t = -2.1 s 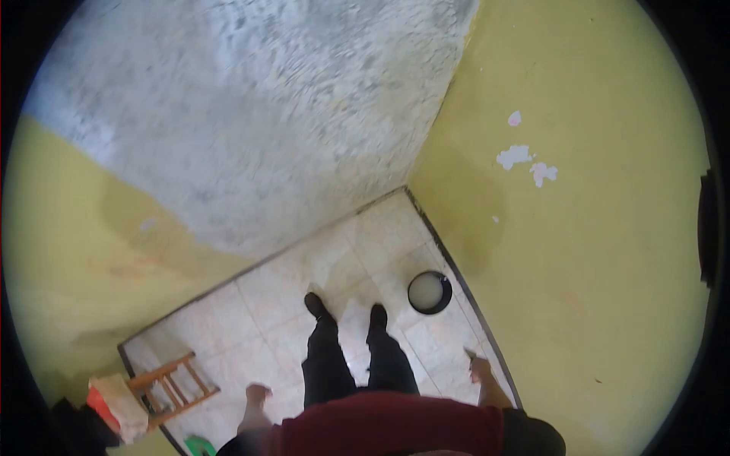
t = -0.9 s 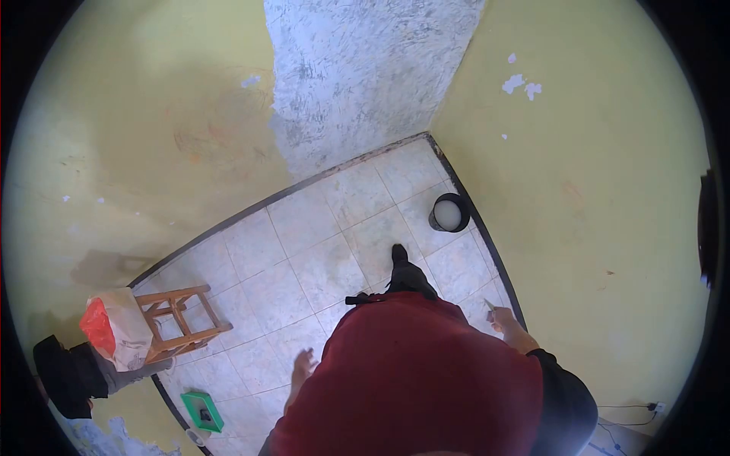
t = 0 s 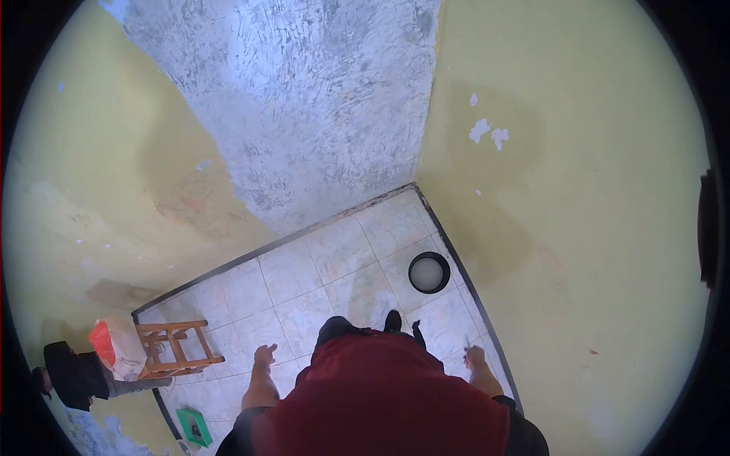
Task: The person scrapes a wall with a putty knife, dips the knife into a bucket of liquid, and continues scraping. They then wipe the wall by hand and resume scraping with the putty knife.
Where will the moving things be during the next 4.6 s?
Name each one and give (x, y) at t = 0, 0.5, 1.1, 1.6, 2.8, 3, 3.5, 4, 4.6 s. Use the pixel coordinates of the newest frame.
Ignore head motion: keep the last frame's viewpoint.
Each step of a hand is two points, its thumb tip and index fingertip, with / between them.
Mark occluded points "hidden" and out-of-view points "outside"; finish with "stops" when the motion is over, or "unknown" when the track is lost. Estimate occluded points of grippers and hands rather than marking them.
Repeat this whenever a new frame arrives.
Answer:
putty knife with yellow handle: (469, 347) (452, 327) (427, 285) (422, 288) (444, 268) (440, 263) (435, 270) (441, 277) (439, 268)
left hand: (277, 344)/(267, 346) (273, 323)/(263, 323) (286, 246)/(285, 240) (298, 314)/(292, 311) (293, 303)/(289, 303) (290, 300)/(287, 298) (274, 275)/(265, 272) (356, 320)/(360, 316) (377, 327)/(380, 332)
right hand: (465, 347)/(465, 348) (446, 335)/(447, 339) (424, 291)/(427, 294) (420, 288)/(422, 291) (437, 272)/(441, 269) (436, 267)/(439, 264) (435, 273)/(438, 270) (429, 282)/(432, 281) (440, 271)/(442, 270)

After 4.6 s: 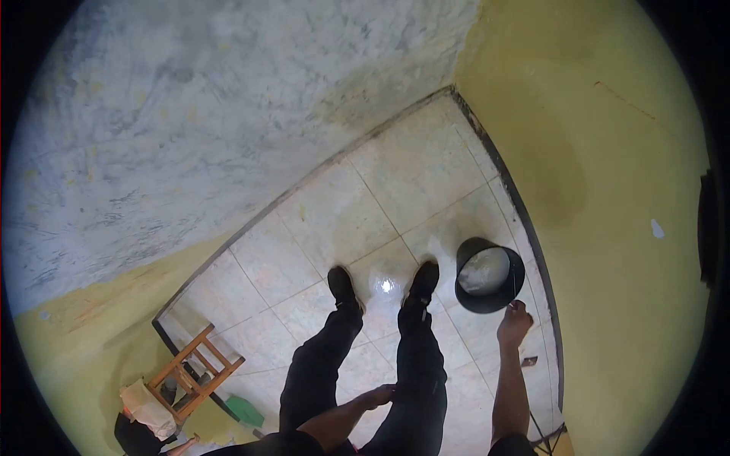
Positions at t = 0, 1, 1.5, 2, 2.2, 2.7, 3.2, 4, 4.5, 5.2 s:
putty knife with yellow handle: (513, 301) (479, 236) (425, 148) (460, 131) (470, 140) (449, 147) (446, 133) (346, 139) (344, 141) (381, 88)
left hand: (403, 392)/(409, 390) (290, 366)/(305, 345) (341, 254)/(350, 232) (340, 218)/(343, 167) (336, 234)/(347, 194) (325, 428)/(349, 406) (290, 253)/(290, 243) (132, 226)/(101, 237) (118, 226)/(95, 240) (133, 228)/(108, 239)
right hand: (514, 310)/(517, 305) (476, 250)/(475, 238) (413, 160)/(412, 150) (455, 140)/(457, 137) (464, 147)/(466, 144) (447, 158)/(450, 154) (432, 135)/(437, 135) (343, 135)/(342, 146) (341, 135)/(342, 148) (374, 91)/(371, 102)

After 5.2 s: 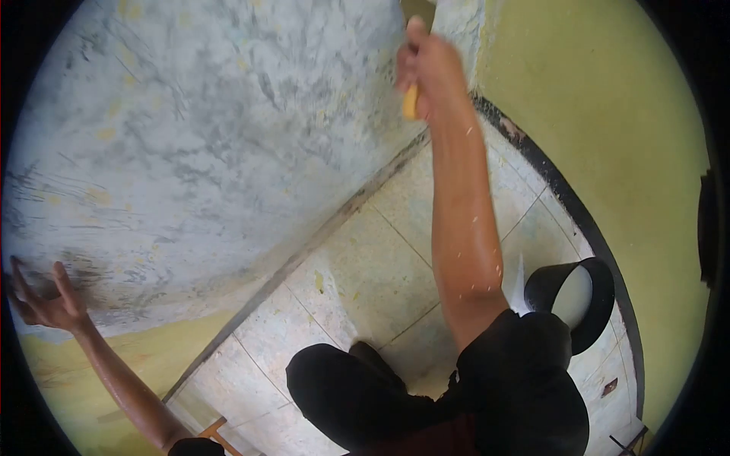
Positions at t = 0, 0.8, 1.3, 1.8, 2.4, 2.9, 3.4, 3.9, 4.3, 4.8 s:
putty knife with yellow handle: (416, 36) (358, 110) (369, 87) (371, 98) (422, 55) (387, 93) (395, 89) (443, 115) (430, 114) (418, 122)
right hand: (407, 41)/(405, 63) (344, 115)/(362, 83) (352, 95)/(371, 66) (358, 100)/(373, 74) (416, 51)/(423, 30) (376, 94)/(390, 71) (390, 85)/(402, 62) (442, 104)/(446, 99) (426, 114)/(431, 111) (419, 116)/(421, 112)

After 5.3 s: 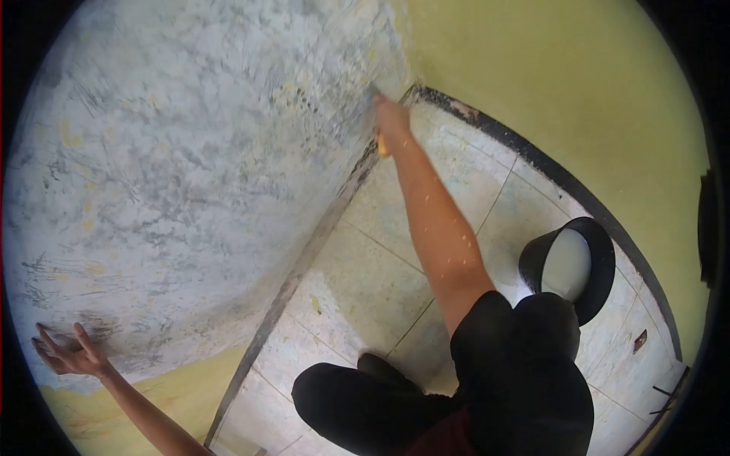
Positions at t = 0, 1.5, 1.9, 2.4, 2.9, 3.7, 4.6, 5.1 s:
putty knife with yellow handle: (376, 107) (380, 93) (373, 103) (368, 100) (383, 79) (386, 76) (372, 77) (391, 35)
right hand: (369, 104)/(374, 99) (377, 84)/(375, 90) (371, 95)/(373, 96) (369, 86)/(367, 87) (378, 71)/(380, 70) (382, 67)/(381, 70) (371, 64)/(374, 65) (387, 27)/(380, 42)

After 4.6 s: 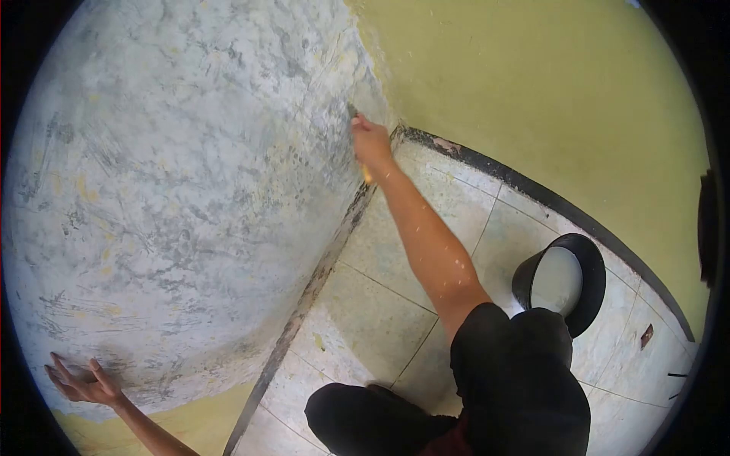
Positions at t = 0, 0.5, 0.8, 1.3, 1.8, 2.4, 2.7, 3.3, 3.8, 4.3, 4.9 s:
putty knife with yellow handle: (356, 127) (371, 84) (356, 85) (349, 93) (348, 59) (355, 46) (353, 73) (393, 101) (566, 252) (557, 292) (575, 311)
left hand: (86, 357)/(52, 355) (85, 358)/(53, 354) (81, 355)/(53, 355) (81, 351)/(44, 349) (80, 346)/(42, 349) (83, 344)/(44, 348) (84, 344)/(44, 349) (82, 342)/(43, 345) (83, 336)/(52, 350) (381, 284)/(383, 258) (337, 321)/(331, 310)
right hand: (355, 115)/(358, 115) (367, 76)/(361, 92) (354, 84)/(358, 85) (345, 79)/(353, 81) (343, 55)/(348, 59) (348, 40)/(355, 42) (350, 61)/(357, 60) (385, 103)/(399, 85) (568, 274)/(571, 239) (553, 298)/(557, 288) (581, 320)/(584, 313)

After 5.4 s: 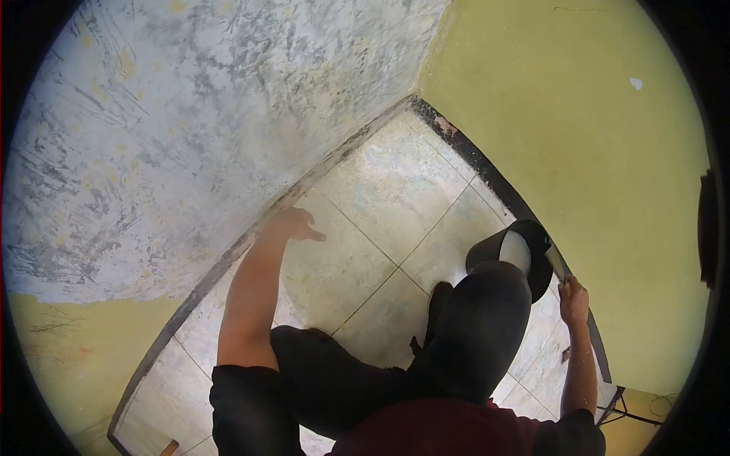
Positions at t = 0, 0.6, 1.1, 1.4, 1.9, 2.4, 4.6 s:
putty knife with yellow handle: (562, 274) (574, 286) (561, 228) (592, 246) (572, 273) (422, 110) (371, 141)
left hand: (325, 241)/(311, 222) (346, 200)/(343, 189) outside (311, 350)/(319, 338) (290, 269)/(290, 234) (258, 194)/(263, 143) unknown
right hand: (558, 291)/(560, 287) (569, 286)/(573, 287) (562, 238)/(568, 240) (583, 255)/(585, 263) (577, 274)/(580, 276) (420, 125)/(427, 126) (369, 150)/(369, 142)

